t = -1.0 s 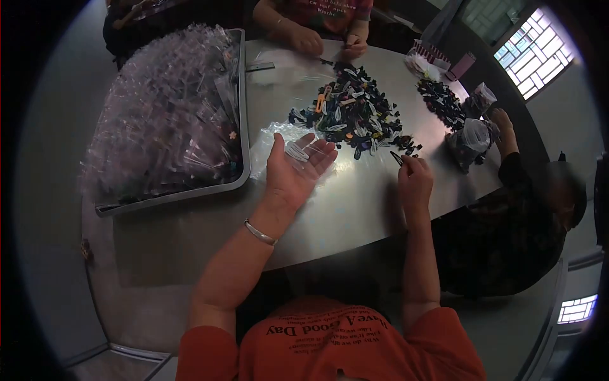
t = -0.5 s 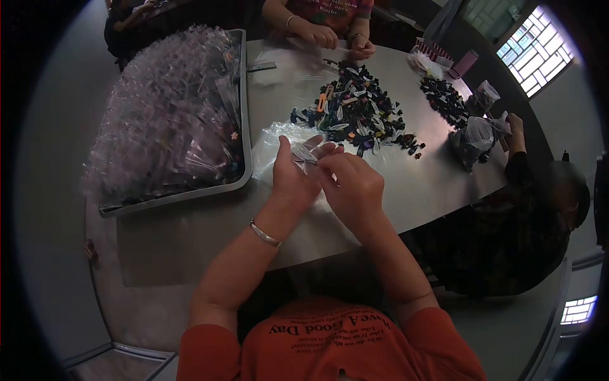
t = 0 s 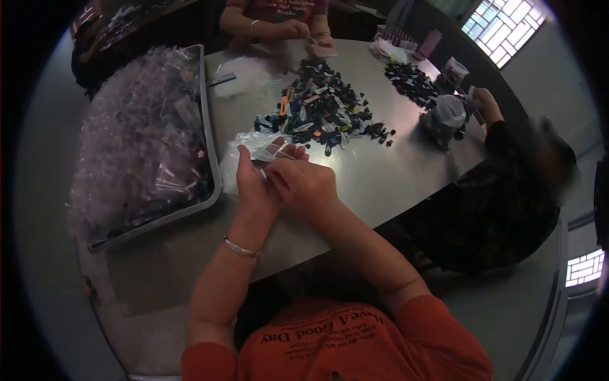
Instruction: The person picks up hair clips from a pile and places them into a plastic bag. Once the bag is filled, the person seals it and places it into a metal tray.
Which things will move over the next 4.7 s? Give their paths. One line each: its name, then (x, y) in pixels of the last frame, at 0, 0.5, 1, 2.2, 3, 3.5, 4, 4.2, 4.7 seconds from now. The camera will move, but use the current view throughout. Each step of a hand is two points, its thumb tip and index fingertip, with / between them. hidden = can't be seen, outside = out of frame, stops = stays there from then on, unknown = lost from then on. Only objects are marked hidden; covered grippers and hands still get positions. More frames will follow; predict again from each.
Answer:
small clear plastic bag: (270, 160) (266, 166) (265, 164) (262, 161) (264, 162) (262, 160) (260, 157) (256, 154) (261, 155)
long black hair clip: (261, 165) (259, 163) (258, 162) (256, 161) (257, 160) (256, 161) (253, 158) (249, 155) (255, 155)
small dark hair clip: hidden hidden hidden (375, 139) (369, 138) (341, 141) (256, 159) hidden hidden
left hand: (240, 146)/(282, 141) (240, 146)/(278, 144) (237, 144)/(277, 142) (234, 142)/(275, 140) (236, 143)/(276, 141) (232, 149)/(272, 144) (233, 151)/(269, 141) (230, 149)/(264, 143) (240, 147)/(271, 145)
right hand: (274, 174)/(274, 169) (388, 149)/(393, 139) (396, 135)/(399, 128) (381, 142)/(380, 135) (372, 141)/(371, 135) (345, 147)/(343, 139) (275, 162)/(271, 149) (346, 143)/(347, 136) (373, 129)/(373, 124)

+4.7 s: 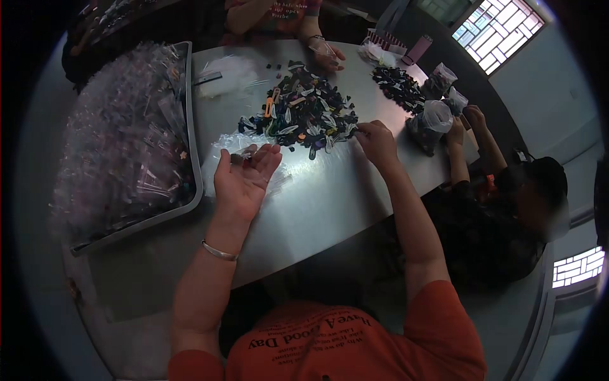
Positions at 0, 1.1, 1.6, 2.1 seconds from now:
small clear plastic bag: (245, 158) (248, 163) (259, 147) (263, 134)
small black hair clip: (357, 131) (250, 162) hidden hidden
left hand: (223, 149)/(255, 148) (225, 150)/(256, 145) (223, 141)/(248, 134) (244, 145)/(262, 145)
right hand: (359, 133)/(359, 128) (270, 159)/(272, 148) (290, 142)/(286, 126) (273, 114)/(270, 94)

